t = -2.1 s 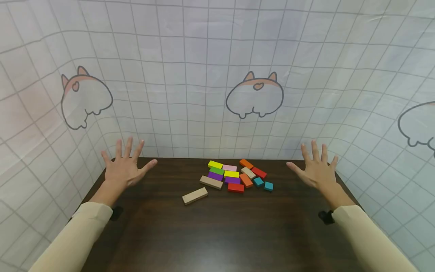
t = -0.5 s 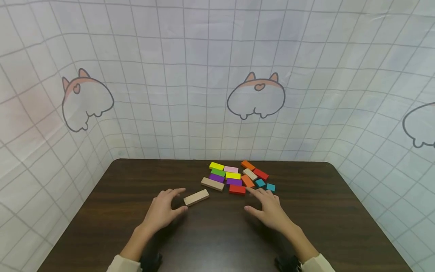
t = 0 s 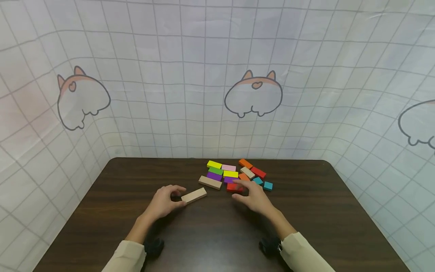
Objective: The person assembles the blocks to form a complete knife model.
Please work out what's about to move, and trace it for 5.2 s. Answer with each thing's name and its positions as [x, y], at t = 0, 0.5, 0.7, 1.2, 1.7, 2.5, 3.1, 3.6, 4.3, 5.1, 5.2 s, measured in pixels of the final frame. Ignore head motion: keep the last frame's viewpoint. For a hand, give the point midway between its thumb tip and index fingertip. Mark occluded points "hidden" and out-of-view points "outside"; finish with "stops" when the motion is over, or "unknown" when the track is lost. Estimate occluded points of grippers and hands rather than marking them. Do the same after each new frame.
long plain wooden block: [210, 182] [210, 182] [210, 182] [210, 182] [210, 183] [219, 192] [222, 201] [216, 200] [213, 199] stops
right hand: [231, 186] [223, 182] [221, 181] [216, 181] [215, 182] [225, 190] [230, 198] [224, 198] [220, 198] stops

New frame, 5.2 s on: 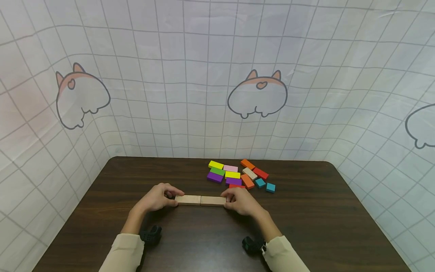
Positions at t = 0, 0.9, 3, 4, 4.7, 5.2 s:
red block: [237, 187] [237, 187] [237, 189] [238, 189] [236, 200] [232, 200]
right hand: [222, 199] [219, 196] [240, 187] [243, 189] [241, 199] [236, 198]

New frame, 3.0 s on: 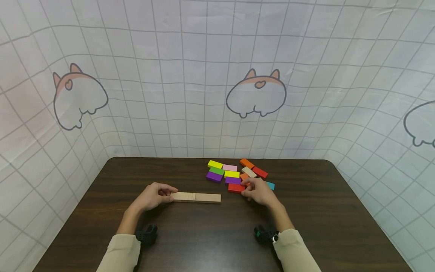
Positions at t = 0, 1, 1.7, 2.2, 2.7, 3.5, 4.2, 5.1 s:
red block: [237, 188] [237, 189] [236, 200] [231, 199] stops
right hand: [240, 187] [242, 188] [240, 198] [236, 197] [234, 197] [233, 195] [244, 187] [267, 172]

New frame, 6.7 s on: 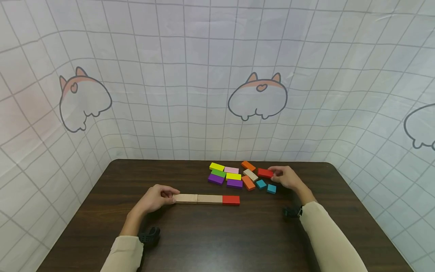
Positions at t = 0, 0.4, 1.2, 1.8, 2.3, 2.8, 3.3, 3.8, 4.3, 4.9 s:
red block: [266, 174] [267, 176] [262, 201] [254, 201] [249, 201] stops
right hand: [267, 172] [268, 176] [263, 198] [257, 199] [252, 198] [250, 199] [250, 199] [252, 186] [249, 181] [249, 181]

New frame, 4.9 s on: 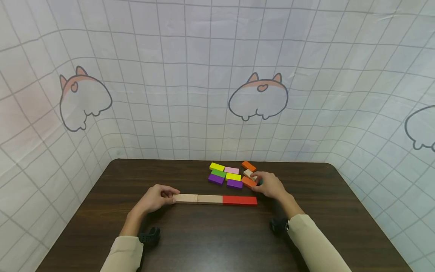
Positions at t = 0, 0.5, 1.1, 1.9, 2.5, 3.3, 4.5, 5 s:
orange block: [249, 183] [251, 184] [258, 188] [269, 202] [267, 202] stops
right hand: [249, 181] [253, 181] [258, 186] [269, 199] [267, 199] [265, 198] [244, 179] [235, 183]

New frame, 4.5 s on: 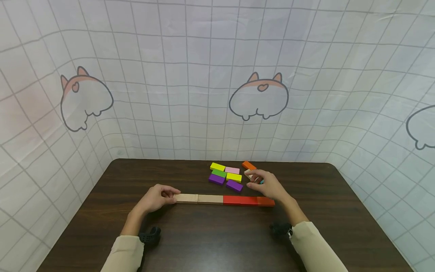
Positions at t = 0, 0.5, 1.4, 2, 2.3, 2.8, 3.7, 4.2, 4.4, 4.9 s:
purple block: [235, 185] [235, 185] [235, 184] [229, 202] [227, 210] [222, 213] [220, 212] [216, 209] stops
right hand: [245, 179] [235, 183] [236, 184] [231, 199] [229, 207] [224, 210] [223, 209] [220, 206] stops

